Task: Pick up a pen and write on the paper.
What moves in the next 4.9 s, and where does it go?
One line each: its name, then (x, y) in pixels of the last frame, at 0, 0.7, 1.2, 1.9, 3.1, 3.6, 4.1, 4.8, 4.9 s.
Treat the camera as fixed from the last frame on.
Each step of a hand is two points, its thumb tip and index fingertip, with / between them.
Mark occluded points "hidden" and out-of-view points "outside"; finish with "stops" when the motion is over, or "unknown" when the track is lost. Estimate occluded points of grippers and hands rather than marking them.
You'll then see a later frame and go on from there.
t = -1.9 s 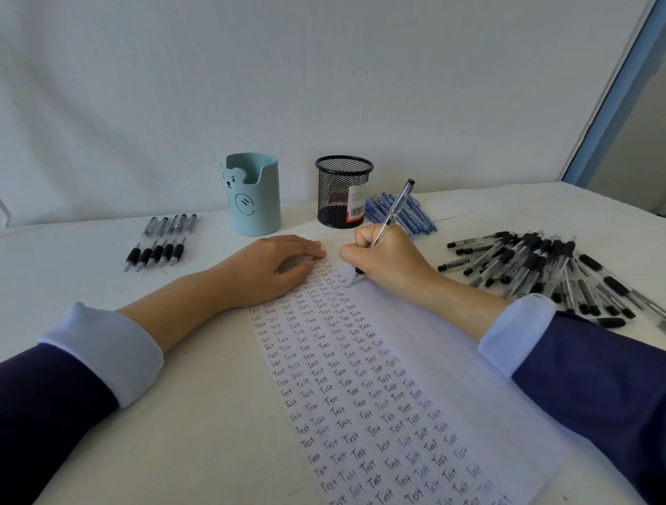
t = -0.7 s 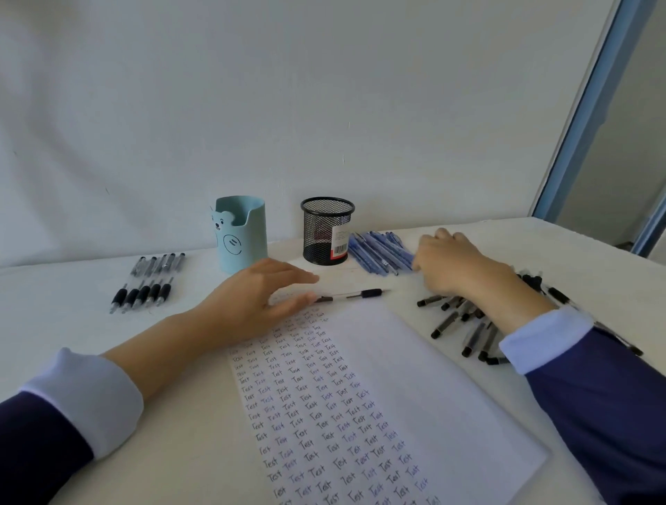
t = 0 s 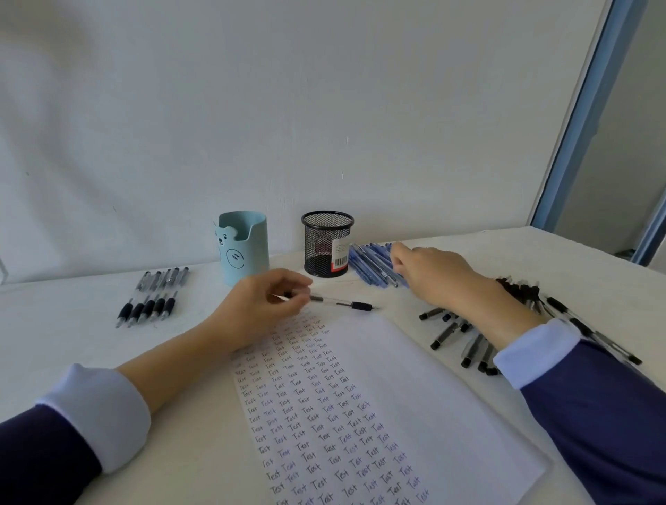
clear pen with black grip: (338, 302) (136, 286) (133, 293) stops
clear pen with black grip: hidden (328, 294) (341, 310) (357, 284) (355, 284) (356, 283) (357, 282) (353, 267) (352, 275)
left hand: (307, 301)/(312, 286) (154, 254)/(146, 260) (151, 268)/(136, 277) (278, 269)/(266, 295) (298, 313)/(310, 302) (299, 314)/(310, 303) (299, 314)/(310, 303) (290, 309)/(306, 300) (291, 307)/(303, 296)
right hand: (415, 267)/(403, 266) (321, 301)/(297, 278) (300, 333)/(306, 295) (319, 287)/(311, 295) (317, 310)/(338, 320) (319, 309)/(342, 317) (323, 309)/(346, 316) (347, 265)/(335, 274) (346, 276)/(335, 276)

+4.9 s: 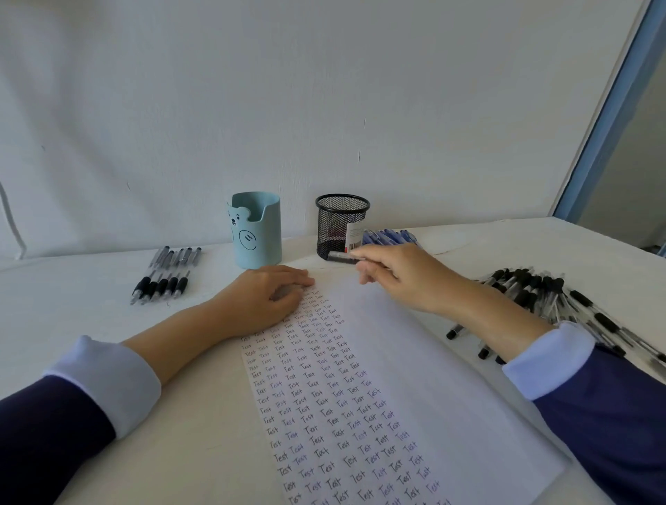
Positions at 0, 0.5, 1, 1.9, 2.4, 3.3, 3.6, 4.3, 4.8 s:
clear pen with black grip: (366, 260) (367, 297) (364, 291) (213, 278) (202, 277) (195, 273) stops
clear pen with black grip: hidden hidden hidden (343, 269) (356, 282) (384, 268) (380, 268) (376, 274) (376, 273)
left hand: (303, 291)/(315, 280) (319, 289)/(315, 277) (323, 286)/(324, 286) (216, 246)/(214, 249) (210, 255)/(203, 256) (250, 239)/(225, 267) (312, 298)/(317, 285) (312, 309)/(321, 290) (313, 309)/(321, 291)
right hand: (361, 261)/(349, 261) (390, 274)/(378, 265) (467, 274)/(457, 279) (342, 272)/(325, 264) (328, 297)/(336, 262) (334, 259)/(340, 300) (337, 291)/(360, 309) (337, 298)/(359, 313) (339, 298)/(362, 313)

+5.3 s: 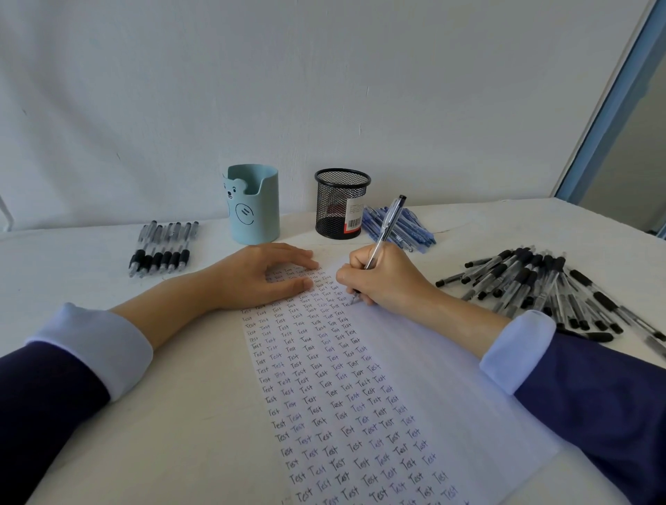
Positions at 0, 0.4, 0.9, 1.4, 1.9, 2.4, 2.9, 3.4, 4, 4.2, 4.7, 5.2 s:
clear pen with black grip: (380, 246) (388, 240) (364, 232) (357, 276) (363, 277) (296, 228) (147, 230) (143, 247) (134, 247) stops
clear pen with black grip: hidden hidden hidden hidden hidden (395, 225) (363, 273) (387, 227) (378, 249) stops
left hand: (310, 284)/(321, 267) (312, 283)/(319, 265) (299, 279)/(306, 262) (302, 276)/(308, 261) (341, 301)/(343, 272) (281, 194)/(289, 205) (170, 197)/(158, 204) (168, 218)/(152, 226) (308, 263)/(314, 262) (305, 268)/(317, 264) stops
right hand: (342, 274)/(364, 288) (350, 251)/(358, 283) (356, 233)/(345, 239) (347, 276)/(335, 268) (493, 251)/(483, 251) (393, 225)/(384, 222) (323, 288)/(326, 273) (380, 180)/(344, 188) (335, 263)/(360, 277) (334, 268)/(359, 278) (334, 271)/(357, 280) (337, 273)/(358, 282)

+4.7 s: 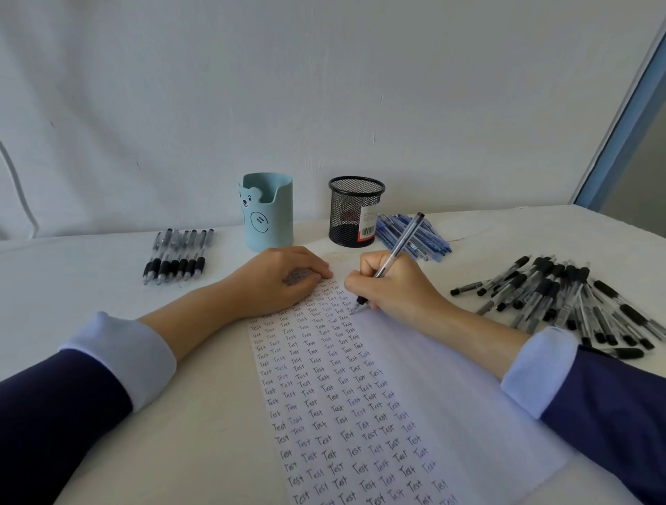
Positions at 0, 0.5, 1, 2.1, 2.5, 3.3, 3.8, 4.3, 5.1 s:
clear pen with black grip: (388, 261) (389, 261) (391, 259) (358, 290) (377, 288) (203, 236) (215, 254) stops
clear pen with black grip: hidden hidden hidden hidden hidden (384, 264) (362, 274) (399, 233) (389, 259)
left hand: (316, 277)/(331, 274) (317, 278)/(331, 275) (317, 278)/(331, 275) (311, 275)/(325, 269) (339, 289)/(337, 272) (213, 185)/(206, 189) (231, 241)/(223, 235) (223, 234)/(216, 237) (319, 282)/(327, 270)
right hand: (349, 280)/(373, 290) (352, 282)/(374, 291) (353, 281)/(378, 288) (350, 289)/(333, 267) (431, 288)/(410, 276) (368, 270)/(354, 264) (345, 281)/(339, 265) (357, 244)/(358, 229) (343, 281)/(361, 302)

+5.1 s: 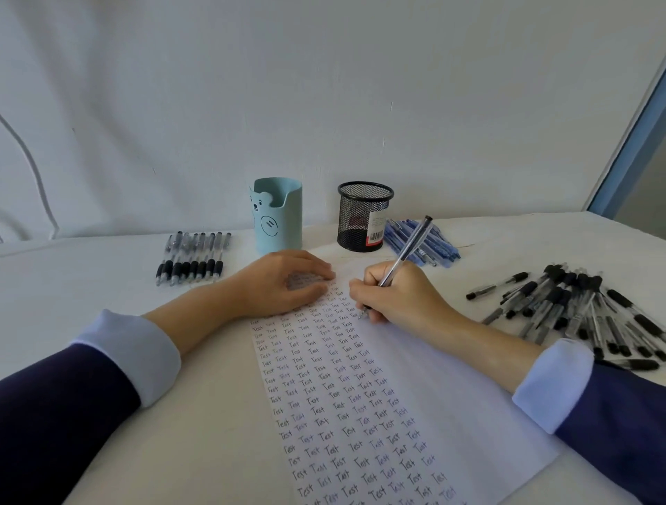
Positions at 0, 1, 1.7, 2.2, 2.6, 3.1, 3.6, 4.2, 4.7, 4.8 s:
clear pen with black grip: (396, 264) (394, 267) (397, 266) (401, 244) (379, 277) (390, 300) (383, 285) (183, 241) (181, 258) (181, 258)
clear pen with black grip: (497, 285) (497, 285) (497, 285) (497, 285) (497, 285) (497, 285) (479, 275) (388, 276) (406, 245) (408, 244)
left hand: (327, 286)/(335, 274) (326, 286)/(335, 276) (326, 287)/(335, 276) (322, 285)/(334, 276) (323, 285)/(336, 275) (338, 280)/(341, 274) (349, 281)/(353, 274) (191, 199)/(190, 205) (198, 217)/(190, 219) (200, 206)/(194, 210)
right hand: (351, 285)/(368, 307) (350, 293)/(368, 310) (352, 290)/(370, 310) (374, 229)/(384, 246) (367, 277)/(347, 271) (411, 275)/(388, 238) (450, 271)/(449, 270) (348, 294)/(350, 269) (395, 205)/(357, 236) (394, 217)/(360, 244)

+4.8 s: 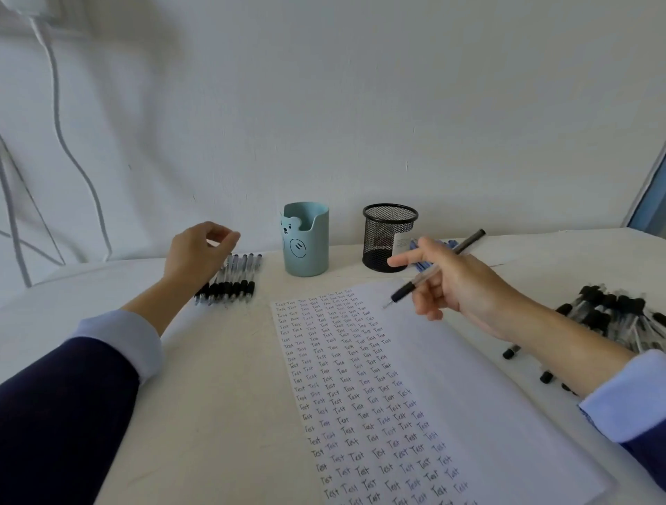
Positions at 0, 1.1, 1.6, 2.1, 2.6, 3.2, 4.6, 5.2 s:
clear pen with black grip: (434, 269) (420, 301) (421, 299) (423, 297) (422, 297) (424, 294) (403, 327) (357, 270)
left hand: (235, 230)/(230, 234) (359, 305)/(370, 298) (356, 309)/(369, 299) (355, 309)/(369, 299) (355, 309)/(370, 299) (355, 308)/(370, 299) (371, 322)/(377, 303) (355, 263)/(347, 262)
right hand: (419, 240)/(386, 266) (373, 317)/(401, 330) (380, 317)/(408, 331) (379, 316)/(408, 327) (381, 315)/(410, 327) (383, 314)/(411, 327) (482, 286)/(461, 296) (474, 328)/(474, 324)

